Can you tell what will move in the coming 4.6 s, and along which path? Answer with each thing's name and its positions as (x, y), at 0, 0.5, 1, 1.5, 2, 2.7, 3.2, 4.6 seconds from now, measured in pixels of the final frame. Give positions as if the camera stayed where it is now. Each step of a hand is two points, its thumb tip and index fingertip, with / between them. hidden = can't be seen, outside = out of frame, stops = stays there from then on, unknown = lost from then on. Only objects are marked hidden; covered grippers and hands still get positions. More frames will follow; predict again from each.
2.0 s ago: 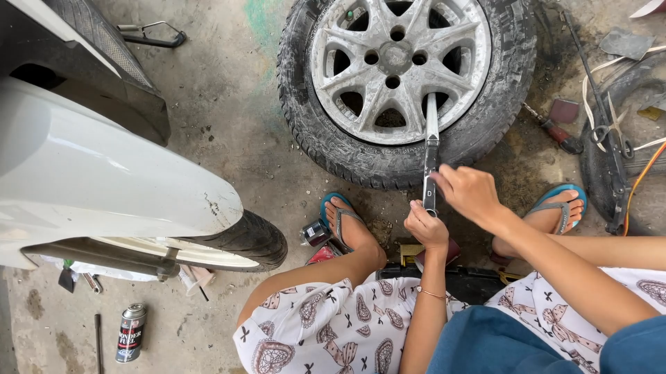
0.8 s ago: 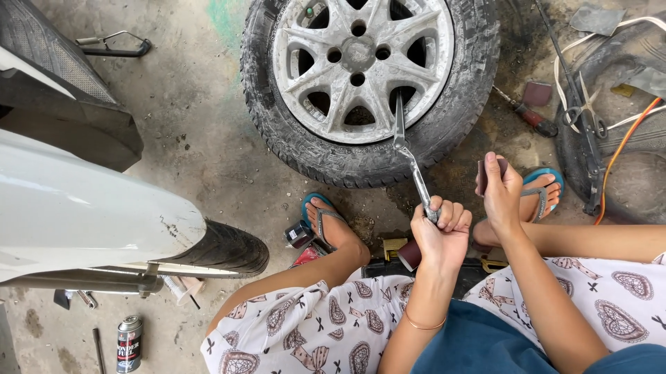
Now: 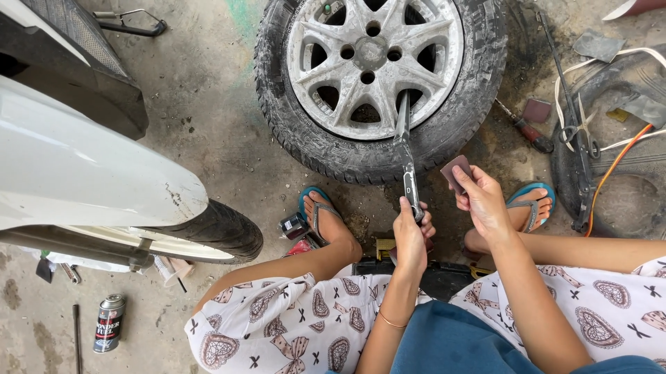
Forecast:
long metal shears: (407, 158) (414, 155) (418, 148) (416, 159) (420, 151) (421, 141) (415, 146) (422, 145)
folded piece of maroon sandpaper: (456, 172) (455, 178) (482, 168) (521, 146) (502, 137) (469, 122) (427, 149) (459, 152)
left hand: (400, 197)/(426, 207) (417, 186)/(432, 186) (418, 172)/(444, 176) (442, 188)/(451, 185) (445, 187)/(452, 187) (460, 186)/(448, 180) (451, 207)/(439, 200) (465, 197)/(445, 196)
right hand: (456, 167)/(454, 175) (450, 175)/(449, 180) (481, 167)/(482, 165) (535, 150)/(535, 125) (517, 134)/(491, 138) (452, 125)/(457, 122) (418, 152)/(421, 144) (449, 148)/(453, 142)

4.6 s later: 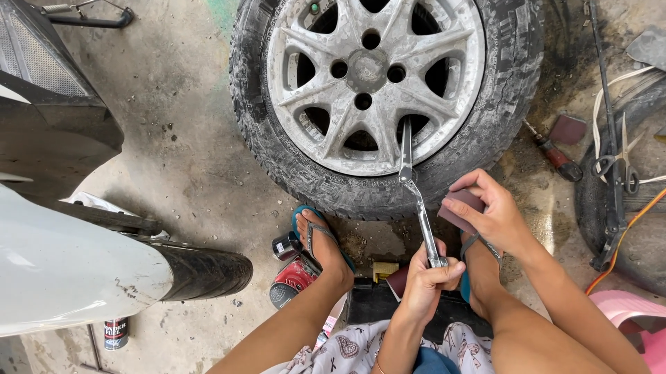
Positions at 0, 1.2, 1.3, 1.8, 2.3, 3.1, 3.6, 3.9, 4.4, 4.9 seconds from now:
folded piece of maroon sandpaper: (460, 208) (473, 189) (474, 194) (483, 201) (485, 205) (483, 203) (477, 204) (480, 204) (461, 203) (422, 218)
left hand: (463, 267)/(440, 257) (418, 230)/(452, 250) (412, 224)/(451, 237) (410, 221)/(440, 219) (413, 222)/(434, 225) (427, 228)/(451, 227) (455, 241)/(434, 213) (471, 245)/(458, 228) (457, 254)/(440, 209) (456, 264)/(436, 245)
right hand: (448, 203)/(454, 193) (464, 174)/(471, 173) (468, 180)/(474, 179) (476, 187)/(481, 186) (476, 191)/(482, 189) (475, 189)/(481, 186) (468, 190)/(473, 189) (472, 190)/(477, 187) (446, 201)/(454, 177) (413, 221)/(419, 220)

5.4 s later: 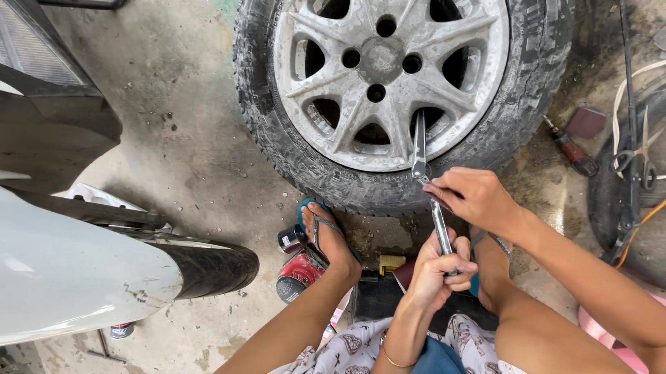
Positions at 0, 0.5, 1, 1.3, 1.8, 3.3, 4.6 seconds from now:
long metal shears: (430, 192) (429, 190) (426, 186) (428, 186) (429, 189) (424, 206) (415, 233)
folded piece of maroon sandpaper: (439, 193) (431, 215) (436, 225) (441, 223) (438, 205) hidden (527, 286)
left hand: (473, 269)/(446, 248) (473, 267)/(452, 263) (472, 264)/(452, 255) (472, 267)/(449, 257) (472, 264)/(454, 238) (456, 248)/(422, 217) (438, 292)/(426, 254)
right hand: (428, 193)/(442, 195) (427, 224)/(439, 224) (437, 225)/(445, 229) (435, 224)/(451, 226) (425, 209)/(442, 212) unknown

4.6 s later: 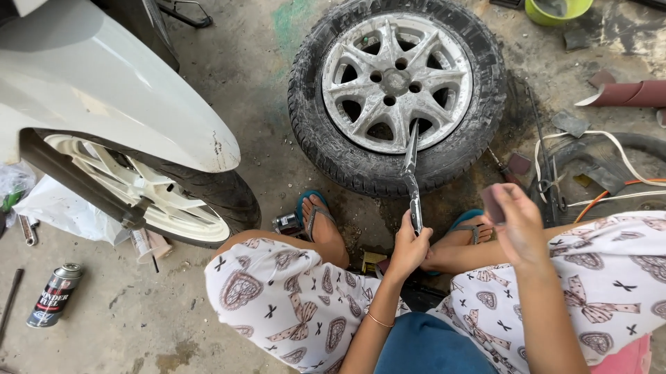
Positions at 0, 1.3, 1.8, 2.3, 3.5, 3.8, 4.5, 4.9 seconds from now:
long metal shears: (412, 183) (415, 165) (409, 183) (404, 192) (399, 188) (398, 194) (419, 164) (423, 160)
folded piece of maroon sandpaper: (493, 205) (478, 205) (467, 206) (442, 200) (409, 195) (403, 210) (438, 180) (437, 168)
left hand: (427, 228)/(417, 210) (412, 184)/(427, 192) (428, 228)/(420, 225) (425, 245)/(419, 237) (419, 245)/(416, 234) (418, 246)/(414, 236) (444, 202)/(438, 198) (447, 202)/(441, 194)
right hand: (495, 189)/(495, 193) (485, 188)/(482, 196) (470, 190)/(468, 196) (426, 192)/(441, 194) (387, 205)/(403, 204) (393, 210)/(409, 211) (422, 176)/(437, 179) (423, 168)/(438, 166)

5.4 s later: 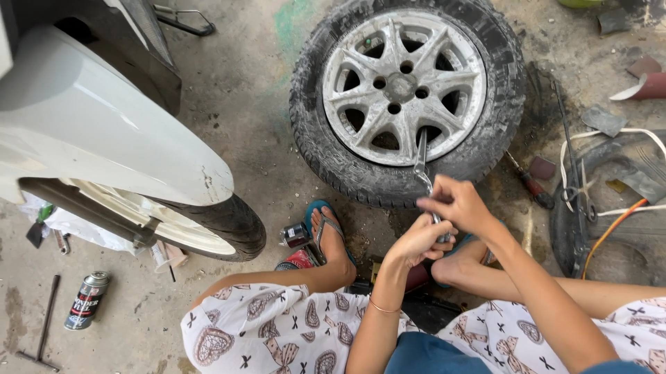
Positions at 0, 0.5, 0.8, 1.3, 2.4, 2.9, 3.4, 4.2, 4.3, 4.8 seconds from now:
folded piece of maroon sandpaper: (439, 199) (439, 193) (443, 195) (442, 201) (443, 211) (450, 221) (441, 202) (437, 192) (438, 211) (434, 217)
left hand: (453, 234)/(450, 225) (450, 241)/(443, 226) (454, 241)/(445, 224) (453, 241)/(443, 223) (449, 242)/(442, 223) (451, 242)/(441, 225) (449, 243)/(440, 225) (412, 212)/(429, 230) stops
right hand: (421, 200)/(436, 199) (426, 191)/(439, 197) (430, 196)/(443, 202) (427, 197)/(440, 203) (429, 204)/(442, 209) (434, 209)/(447, 216) (426, 199)/(439, 204) (426, 185)/(438, 195) (424, 201)/(437, 210) (421, 205)/(435, 215)

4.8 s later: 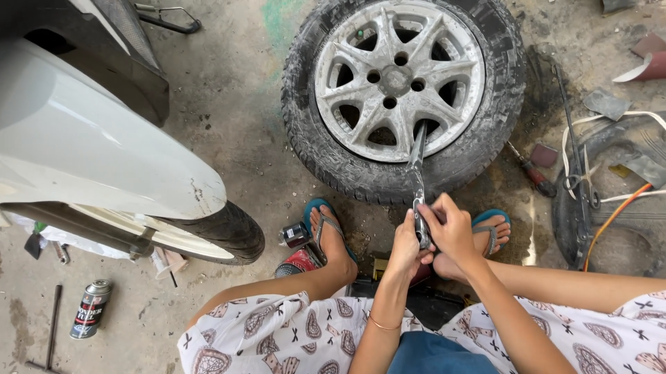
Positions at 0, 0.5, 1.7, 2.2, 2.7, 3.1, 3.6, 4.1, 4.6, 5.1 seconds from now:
folded piece of maroon sandpaper: (433, 215) (428, 188) (426, 183) (426, 191) (426, 215) (436, 218) (433, 203) (431, 200) (431, 218) (427, 188)
right hand: (419, 204)/(434, 214) (414, 184)/(430, 195) (412, 179)/(427, 189) (414, 184)/(427, 193) (411, 201)/(423, 211) (423, 204)/(432, 213) (419, 196)/(432, 206) (420, 192)/(432, 204) (416, 204)/(430, 216) (416, 181)/(429, 193)

